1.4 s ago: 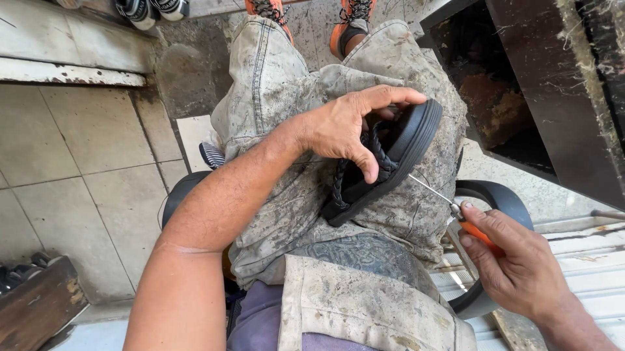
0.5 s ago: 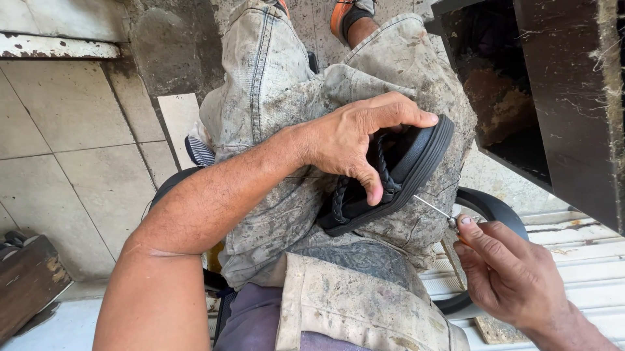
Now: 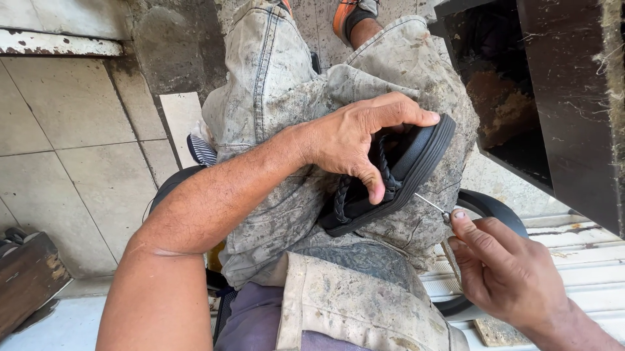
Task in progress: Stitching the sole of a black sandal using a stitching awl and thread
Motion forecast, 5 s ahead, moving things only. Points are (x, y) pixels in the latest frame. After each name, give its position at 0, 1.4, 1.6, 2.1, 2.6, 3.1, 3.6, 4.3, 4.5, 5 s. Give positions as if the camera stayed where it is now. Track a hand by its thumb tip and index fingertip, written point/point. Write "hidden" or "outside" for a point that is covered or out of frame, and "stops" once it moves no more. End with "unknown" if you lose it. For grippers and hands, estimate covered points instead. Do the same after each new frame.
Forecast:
black sandal with braided straps: (394, 175) (382, 320) (377, 336) (375, 295) (363, 172) (362, 171) (398, 165) (395, 166) (402, 162) (395, 169)
orange-handled stitching awl: (451, 219) outside outside (417, 334) (457, 251) (445, 224) (451, 224) stops
thin black thread: (439, 195) (255, 202) (258, 215) hidden hidden hidden (324, 159) (349, 229) (263, 183) (333, 169)
left hand: (379, 202)/(433, 123) (356, 345)/(349, 315) outside/(343, 347) (358, 328)/(346, 271) (378, 153)/(382, 110) (376, 150)/(381, 111) (320, 209)/(319, 175) (315, 294)/(332, 294) (399, 273)/(380, 207) (312, 191)/(317, 197)
right hand: (458, 246)/(458, 216) (423, 336)/(419, 332) (419, 349)/(412, 341) (425, 311)/(423, 296) (441, 225)/(433, 194) (434, 204)/(425, 169) (452, 172)/(449, 174) (455, 171)/(450, 177) (453, 175)/(448, 179) (455, 173)/(448, 183)

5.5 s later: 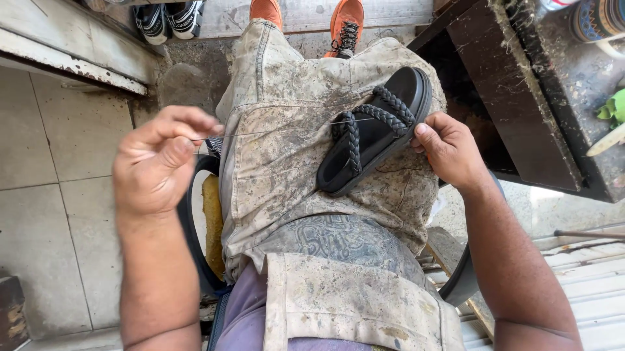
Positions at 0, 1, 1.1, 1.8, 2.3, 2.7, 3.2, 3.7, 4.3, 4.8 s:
black sandal with braided straps: (376, 133) (388, 124) (387, 126) (380, 123) (370, 127) (359, 125) (367, 119) (346, 159) (353, 148) (355, 144)
orange-handled stitching awl: hidden hidden hidden (442, 173) (479, 151) (374, 203) (391, 212) stops
thin black thread: (278, 130) (278, 147) (279, 147) (277, 143) (393, 133) (399, 120) (402, 113) (413, 108) (406, 106) (407, 99)
left hand: (193, 145)/(194, 139) (396, 142)/(390, 111) (395, 143)/(389, 109) (383, 145)/(369, 123) (377, 150)/(353, 117) (366, 142)/(350, 109) (379, 143)/(349, 97) (406, 113)/(402, 113) (394, 113)/(394, 110) (394, 105)/(393, 106)
right hand: (417, 126)/(421, 138) (419, 121)/(420, 135) (418, 122)/(419, 136) (396, 132)/(407, 135) (397, 128)/(441, 141) (370, 210)/(372, 185) (421, 120)/(434, 121) (422, 109)/(444, 96) (415, 105)/(442, 85) (398, 103)/(423, 91)

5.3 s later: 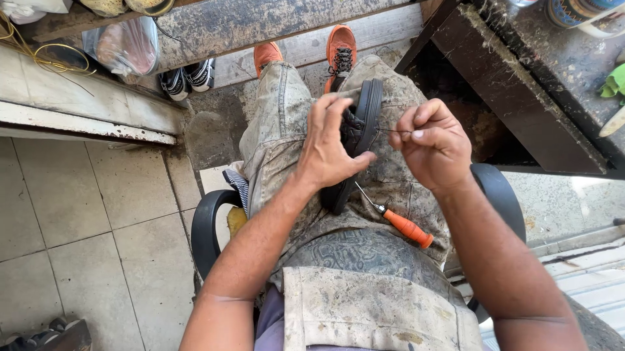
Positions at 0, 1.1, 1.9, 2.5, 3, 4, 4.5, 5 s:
black sandal with braided straps: (355, 144) (349, 143) (336, 149) (335, 148) (335, 148) (335, 148) (335, 151) (354, 145)
orange-handled stitching awl: (394, 218) (394, 218) (394, 218) (394, 218) (394, 218) (394, 218) (390, 227) (429, 197)
thin black thread: (391, 131) (402, 131) (391, 118) (371, 121) (173, 224) (226, 184) (267, 119) (267, 119)
left hand: (371, 154)/(357, 100) (358, 146)/(342, 114) (338, 140)/(315, 109) (173, 180)/(169, 163) (95, 238)/(84, 236) (100, 229)/(90, 228) (345, 145)/(304, 98) (344, 143)/(341, 97)
right hand: (410, 138)/(419, 121) (442, 142)/(426, 142) (433, 132)/(432, 136) (447, 122)/(434, 137) (416, 103)/(410, 123) (413, 98)/(409, 116) (384, 238)/(390, 222) (423, 210)/(418, 180)

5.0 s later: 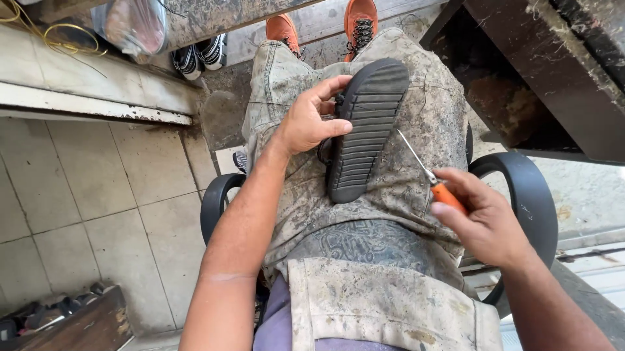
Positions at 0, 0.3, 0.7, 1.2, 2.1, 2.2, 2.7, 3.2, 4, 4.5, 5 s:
black sandal with braided straps: (365, 130) (366, 131) (368, 132) (379, 142) (381, 138) (381, 135) (380, 135) (378, 133) (384, 140) (380, 138) (376, 139)
orange-handled stitching awl: (441, 191) (413, 169) (412, 164) (459, 170) (430, 144) (428, 144) (417, 140) (413, 138) (420, 147) (409, 134) (394, 127)
left hand: (352, 129)/(350, 78) (349, 136)/(351, 84) (356, 143)/(354, 92) (372, 145)/(382, 104) (361, 139)/(385, 88) (359, 137)/(385, 88) (358, 137)/(384, 87) (355, 136)/(384, 87) (368, 159)/(354, 121) (374, 142)/(369, 112) (369, 142)/(362, 111)
right hand: (435, 205)/(432, 172) (407, 182)/(407, 150) (413, 174)/(408, 148) (470, 180)/(453, 157) (448, 158)/(427, 140) (445, 157)/(424, 141) (436, 160)/(416, 139) (428, 158)/(409, 137) (434, 163)/(415, 143) (420, 149)/(405, 126) (408, 145)/(394, 126)

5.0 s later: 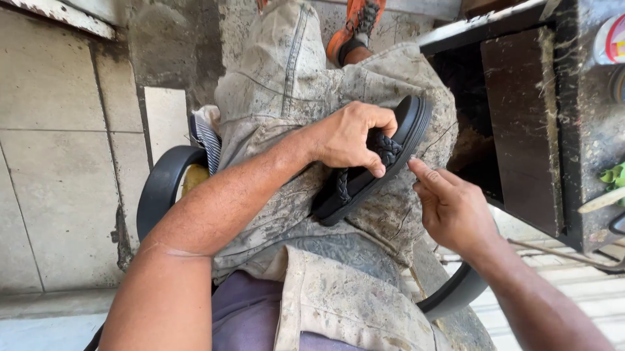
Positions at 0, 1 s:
thin black thread: (288, 95) (347, 220)
left hand: (384, 175)/(387, 140) (344, 255)/(349, 267)
right hand: (417, 187)/(410, 164) (420, 180)/(424, 183)

